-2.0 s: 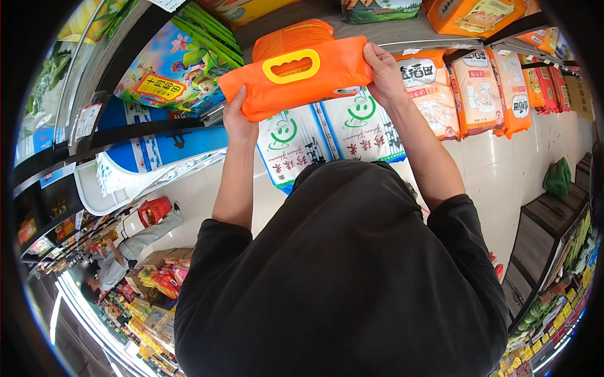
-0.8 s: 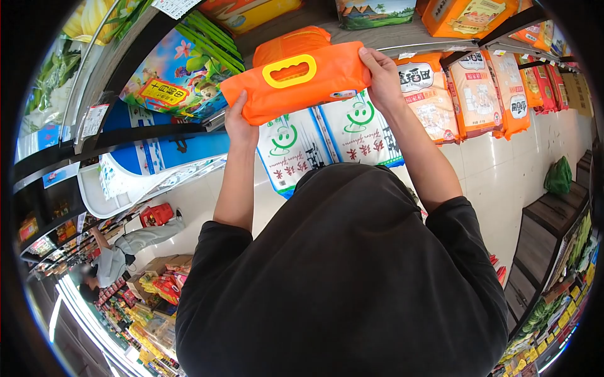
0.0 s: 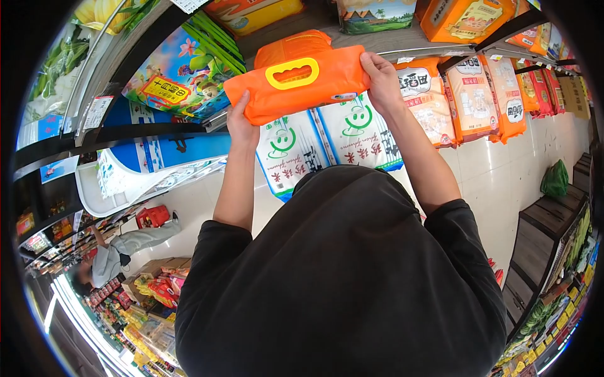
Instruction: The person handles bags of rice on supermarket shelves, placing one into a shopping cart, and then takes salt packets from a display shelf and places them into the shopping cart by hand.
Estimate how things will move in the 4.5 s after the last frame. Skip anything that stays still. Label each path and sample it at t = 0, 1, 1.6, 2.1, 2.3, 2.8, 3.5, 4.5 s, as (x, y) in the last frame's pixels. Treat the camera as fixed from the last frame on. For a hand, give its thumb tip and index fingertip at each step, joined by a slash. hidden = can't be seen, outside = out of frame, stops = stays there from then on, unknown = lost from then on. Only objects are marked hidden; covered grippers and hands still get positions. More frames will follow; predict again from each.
orange rice bag with yellow handle: (298, 84) (266, 23) (266, 29) (275, 38) (278, 41) (268, 22) (268, 18) (257, 25)
left hand: (246, 93)/(247, 83) (199, 10)/(195, 13) (263, 35)/(235, 34) (270, 45)/(262, 36) (275, 45)/(244, 36) (290, 60)/(292, 33) (307, 54)/(316, 37) (260, 216)/(259, 210)
right hand: (364, 54)/(352, 54) outside (293, 40)/(310, 1) (285, 26)/(287, 16) (287, 39)/(295, 14) (374, 121)/(379, 106) (407, 192)/(408, 188) (350, 275)/(357, 273)

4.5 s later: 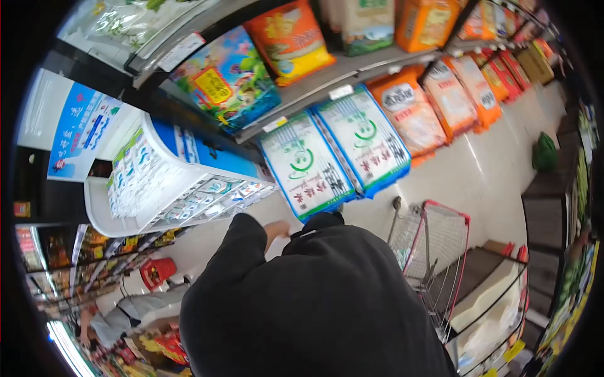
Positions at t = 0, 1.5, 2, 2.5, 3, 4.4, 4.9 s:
wire shopping cart with red trim: (431, 264) (373, 278) (330, 277) (291, 296) (256, 326) (240, 311) (242, 304)
left hand: (287, 237)/(285, 233) (209, 326)/(207, 325) (191, 271)/(192, 266) (155, 236)/(151, 229) (158, 230)/(150, 218) stops
right hand: (391, 276)/(397, 275) (342, 298)/(345, 300) (292, 301)/(301, 301) (258, 308)/(266, 306) (232, 318)/(237, 320) (217, 334)/(221, 333) (223, 334)/(227, 333)

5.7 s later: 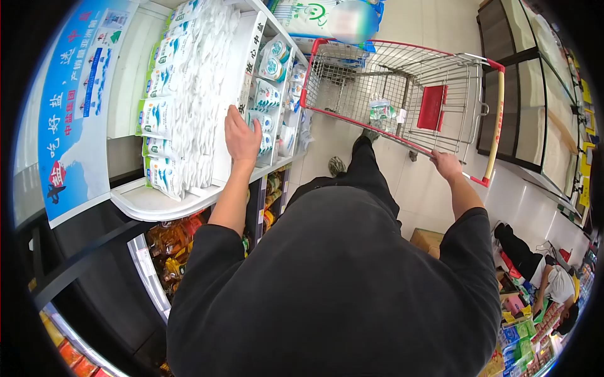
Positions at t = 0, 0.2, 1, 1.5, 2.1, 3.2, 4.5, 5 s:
wire shopping cart with red trim: (398, 102) (396, 96) (399, 77) (374, 67) (375, 41) stops
white and green salt packet: hidden hidden hidden (134, 119) (126, 128) (256, 20) (272, 10) hidden
white and green salt packet: hidden hidden hidden (156, 148) (156, 148) (163, 108) (256, 28) (299, 37)
left hand: (255, 120)/(233, 107) (254, 120)/(233, 106) (251, 115)/(231, 104) (181, 81)/(159, 84) (171, 87)/(153, 88) (161, 96)/(139, 114) (247, 39)/(237, 11) (298, 35)/(260, 4)
right hand: (432, 159)/(436, 157) (430, 152)/(434, 149) (432, 136)/(436, 131) (406, 119)/(406, 108) (223, 101)/(226, 100) (293, 7)/(269, 30) (306, 1)/(265, 21) (295, 23)/(279, 32)

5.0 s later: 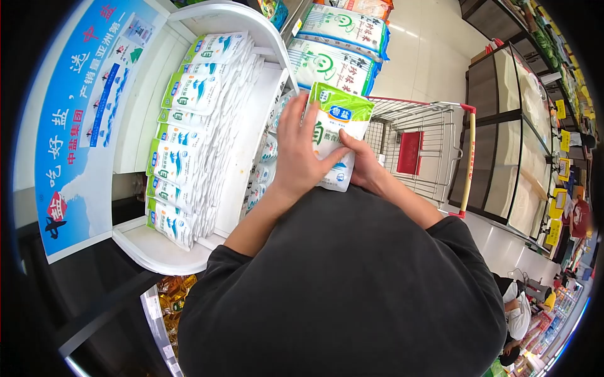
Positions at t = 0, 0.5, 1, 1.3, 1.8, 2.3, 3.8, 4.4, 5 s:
wire shopping cart with red trim: (404, 149) (404, 149) (404, 149) (404, 149) (404, 149) (404, 149) (404, 149) (404, 149) (416, 136)
white and green salt packet: (337, 135) (322, 148) (313, 140) (315, 140) (315, 142) (313, 144) (392, 174) (379, 132) (379, 132)
left hand: (345, 146)/(319, 104) (317, 129)/(319, 114) (299, 123)/(299, 110) (301, 125)/(300, 112) (299, 125)/(299, 114) (289, 123)/(297, 115) (280, 121)/(275, 99) (282, 116)/(278, 96) (276, 124)/(271, 104)
right hand: (342, 129)/(319, 124) (325, 154)/(309, 143) (314, 174)/(306, 149) (314, 173)/(307, 150) (313, 175)/(307, 153) (313, 176)/(306, 153) (389, 172)/(391, 174) (385, 157)/(387, 162) (388, 185)/(390, 186)

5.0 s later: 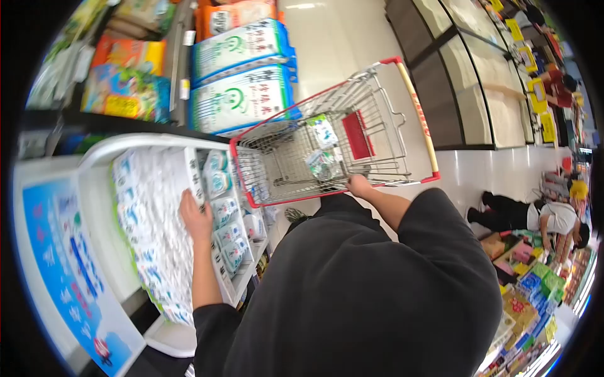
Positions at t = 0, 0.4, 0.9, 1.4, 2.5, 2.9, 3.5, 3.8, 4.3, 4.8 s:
wire shopping cart with red trim: (330, 143) (308, 172) (310, 161) (314, 155) stops
white and green salt packet: (129, 219) (129, 219) (129, 222) (191, 220) (226, 244) (224, 242) (225, 246) (226, 246) (211, 236) hidden
white and green salt packet: hidden (151, 273) (151, 273) (151, 273) (148, 275) (148, 277) (149, 275) (148, 276) (182, 275) (212, 245)
left hand: (204, 203)/(189, 192) (168, 226)/(156, 226) (145, 220)/(135, 223) (210, 251)/(204, 245) (166, 277)/(157, 280) (168, 286)/(157, 286) (166, 287)/(163, 286) (164, 287)/(161, 286) (186, 307)/(180, 305) (225, 294)/(225, 294)
right hand: (346, 185)/(349, 184) (341, 197)/(347, 192) (318, 185)/(322, 183) (246, 182)/(236, 218) (230, 259)/(225, 252) (229, 258)/(223, 250) (231, 262)/(226, 252) (232, 262)/(226, 254) (217, 263)/(208, 252) (206, 229)/(198, 238)

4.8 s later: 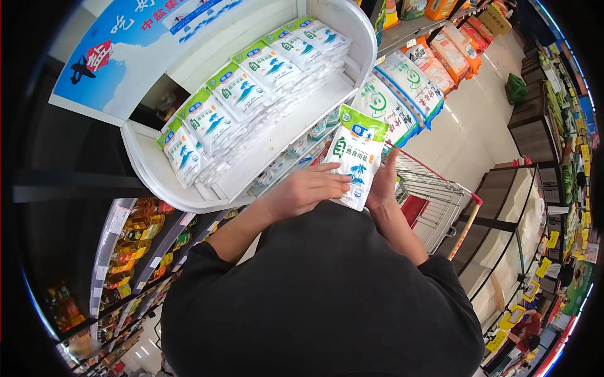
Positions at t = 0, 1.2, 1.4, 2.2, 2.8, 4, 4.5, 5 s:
white and green salt packet: (355, 157) (334, 163) (332, 165) (328, 167) (332, 189) hidden hidden hidden
white and green salt packet: (208, 121) (208, 114) (211, 115) (220, 115) (316, 135) (315, 160) (365, 167) (382, 221)
left hand: (331, 195)/(338, 195) (217, 112)/(191, 116) (194, 113)/(191, 118) (221, 113)/(218, 113) (295, 136)/(296, 127) (336, 173)/(334, 156) (344, 112)/(339, 98) (337, 112)/(347, 101)
right hand: (377, 147)/(348, 141) (331, 182)/(328, 164) (328, 187)/(324, 170) (324, 187)/(320, 172) (353, 154)/(334, 151) (327, 192)/(324, 169) (375, 177)/(371, 171) (382, 215)/(381, 217)

